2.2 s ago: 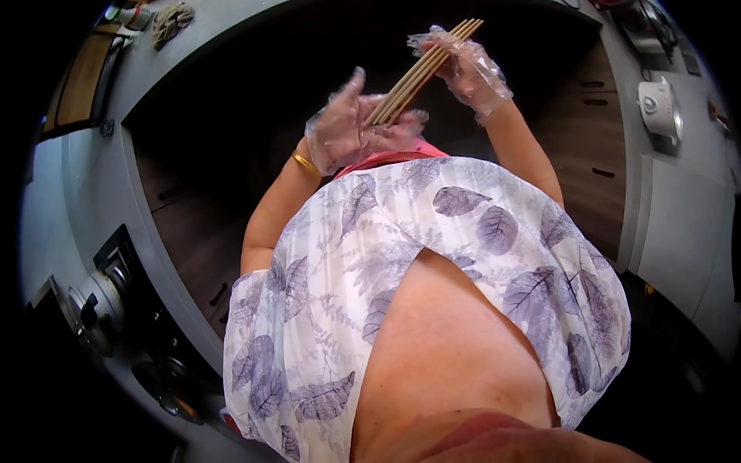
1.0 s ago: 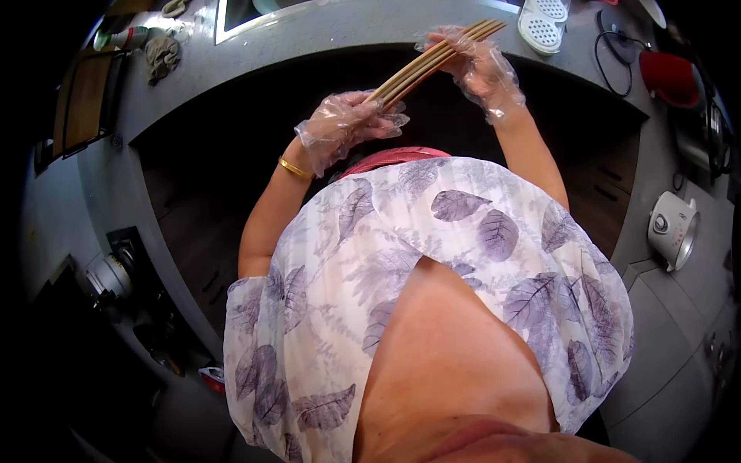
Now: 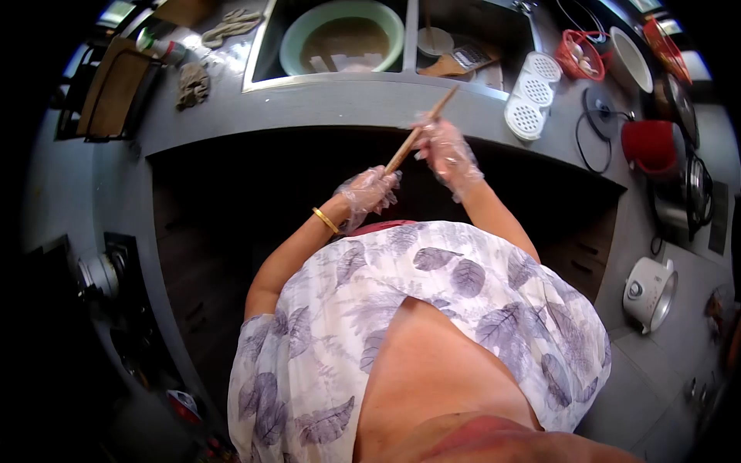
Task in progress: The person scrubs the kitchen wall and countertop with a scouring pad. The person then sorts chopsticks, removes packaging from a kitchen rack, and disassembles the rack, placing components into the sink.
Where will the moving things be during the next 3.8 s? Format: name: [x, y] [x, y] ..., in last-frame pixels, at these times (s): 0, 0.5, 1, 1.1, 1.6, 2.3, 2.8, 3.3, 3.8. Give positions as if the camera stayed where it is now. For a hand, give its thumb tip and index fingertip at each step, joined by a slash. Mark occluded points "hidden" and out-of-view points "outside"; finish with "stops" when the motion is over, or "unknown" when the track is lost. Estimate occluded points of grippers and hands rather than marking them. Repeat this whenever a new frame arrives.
bundle of wooden chopsticks: [418, 132] [463, 111] [482, 16] [465, 17] hidden hidden hidden hidden hidden
left hand: [397, 172]/[394, 184] [393, 159]/[394, 165] [294, 216]/[296, 217] [287, 233]/[290, 235] [293, 278]/[299, 280] [228, 269]/[235, 272] [144, 202]/[150, 195] [114, 168]/[120, 166] [105, 145]/[112, 143]
right hand: [422, 118]/[419, 120] [445, 112]/[449, 130] [463, 25]/[469, 30] [449, 29]/[456, 33] [459, 59]/[463, 61] outside outside [159, 16]/[165, 16] [158, 7]/[160, 7]

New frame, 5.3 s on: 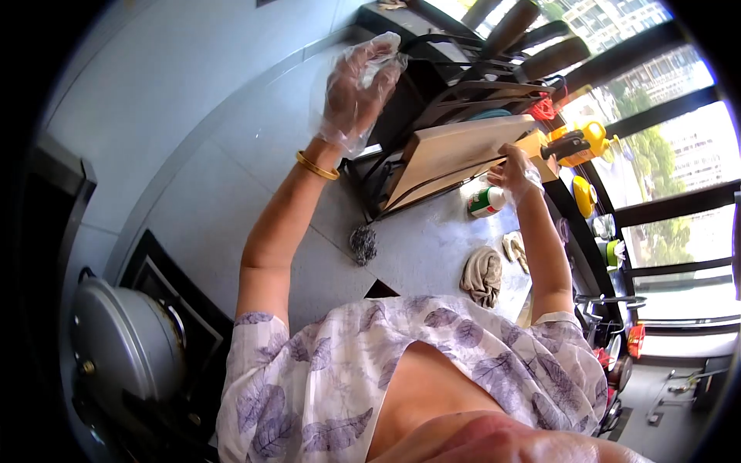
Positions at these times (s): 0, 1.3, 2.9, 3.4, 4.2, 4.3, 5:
black metal kitchen rack: [434, 127] [473, 170] [450, 170] stops
smaller dark cleaver with wooden handle: [500, 41] [500, 41] hidden [338, 246] [228, 289] [222, 280] [215, 280]
larger dark cleaver with wooden handle: [544, 64] [544, 64] hidden [592, 291] [265, 297] [261, 279] [271, 259]
left hand: [393, 65]/[390, 50] [477, 180]/[466, 163] unknown
right hand: [500, 150]/[502, 150] [465, 88]/[455, 95] unknown

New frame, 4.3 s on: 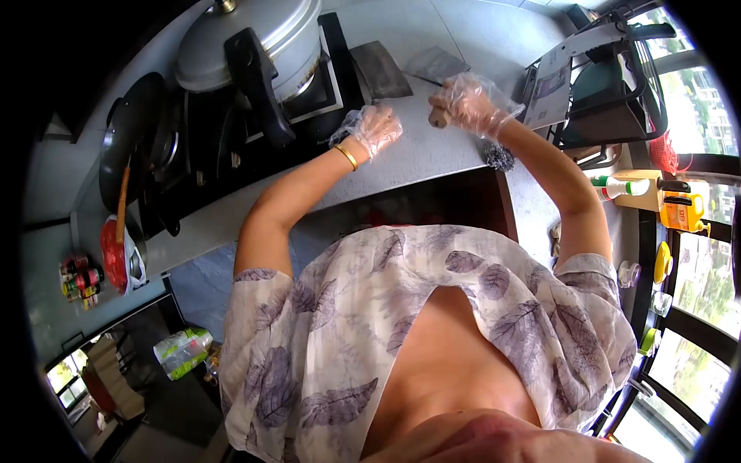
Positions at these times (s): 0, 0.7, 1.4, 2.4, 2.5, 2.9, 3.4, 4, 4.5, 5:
black metal kitchen rack: [596, 93] [596, 93] [596, 93] [596, 93] [596, 93] [596, 93] [596, 93] [596, 93] [604, 100] [613, 110]
shiny steel cleaver with black handle: hidden hidden hidden [630, 6] [625, 6] hidden outside [418, 59] [421, 59] [429, 56]
left hand: [390, 137]/[391, 133] [367, 124]/[376, 119] [384, 125]/[394, 107] unknown
right hand: [446, 110]/[433, 99] [433, 133]/[425, 125] [637, 152]/[640, 134] [670, 227]/[676, 220] [669, 227]/[676, 220] [661, 218]/[670, 210] [661, 196]/[666, 186] [660, 171]/[665, 160] [662, 112]/[663, 99] [670, 140]/[672, 123]

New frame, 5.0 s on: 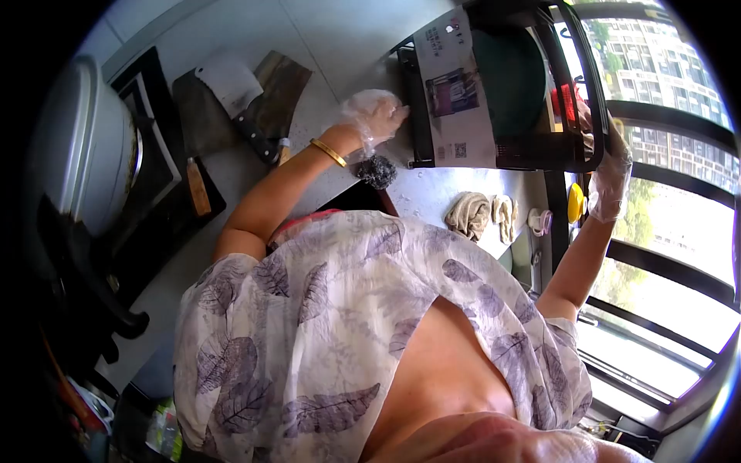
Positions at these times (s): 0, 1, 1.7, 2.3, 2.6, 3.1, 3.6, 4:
black metal kitchen rack: [509, 87] [518, 99] [525, 113] [530, 110] [525, 107] [522, 105] [524, 113] [526, 117]
printed cardboard packaging sheet: [454, 90] [490, 118] [480, 109] [477, 108] [464, 105] [451, 107] [458, 105] [458, 110]
left hand: [397, 114]/[394, 107] [472, 56]/[461, 39] [448, 22]/[452, 23] [451, 23]/[452, 20] [444, 16]/[441, 12] [418, 34]/[409, 27] [425, 39]/[424, 33] [423, 52]/[424, 40]
right hand: [592, 133]/[598, 110] [600, 145]/[609, 119] [606, 153]/[614, 127] [604, 155]/[615, 132] [602, 154]/[612, 130] [599, 154]/[610, 129] [603, 155]/[614, 131] [608, 155]/[617, 131]

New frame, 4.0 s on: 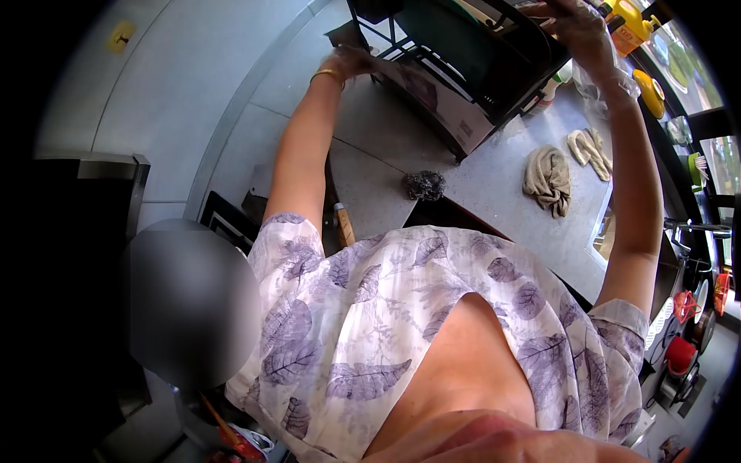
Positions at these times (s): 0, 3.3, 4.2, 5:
black metal kitchen rack: [457, 60] [481, 86] [467, 35] [467, 35]
printed cardboard packaging sheet: [428, 95] [481, 237] [489, 215] [477, 218]
left hand: [375, 70]/[370, 58] [486, 134]/[473, 136] [465, 146]/[469, 136] [479, 138]/[484, 136]
right hand: [552, 16]/outside outside [488, 154]/[486, 144] [487, 146]/[495, 142]

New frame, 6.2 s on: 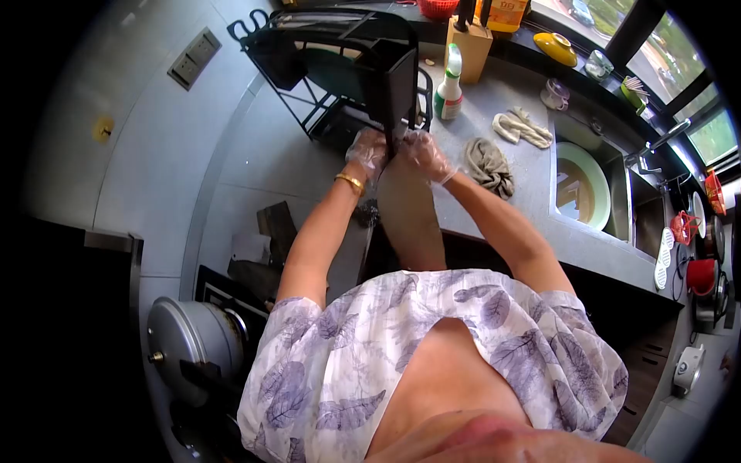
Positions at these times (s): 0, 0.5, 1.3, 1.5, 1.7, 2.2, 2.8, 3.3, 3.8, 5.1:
printed cardboard packaging sheet: [410, 211] [405, 214] [416, 212] [414, 212] [407, 213] [424, 202] [413, 214] [405, 207] [500, 227] [606, 404]
left hand: [394, 144]/[395, 142] [389, 148]/[394, 154] [396, 161]/[402, 155] [394, 164]/[403, 158] [397, 161]/[402, 162] [389, 160]/[395, 162] [383, 170]/[386, 167] [370, 147]/[376, 156] [414, 158]/[417, 151] [628, 389]/[621, 398]
right hand: [402, 145]/[399, 145] [411, 148]/[415, 154] [409, 161]/[411, 154] [411, 162]/[412, 156] [411, 165]/[412, 163] [411, 152]/[413, 148] [402, 161]/[402, 158] [417, 151]/[414, 150] [566, 217]/[558, 206] [588, 407]/[593, 403]

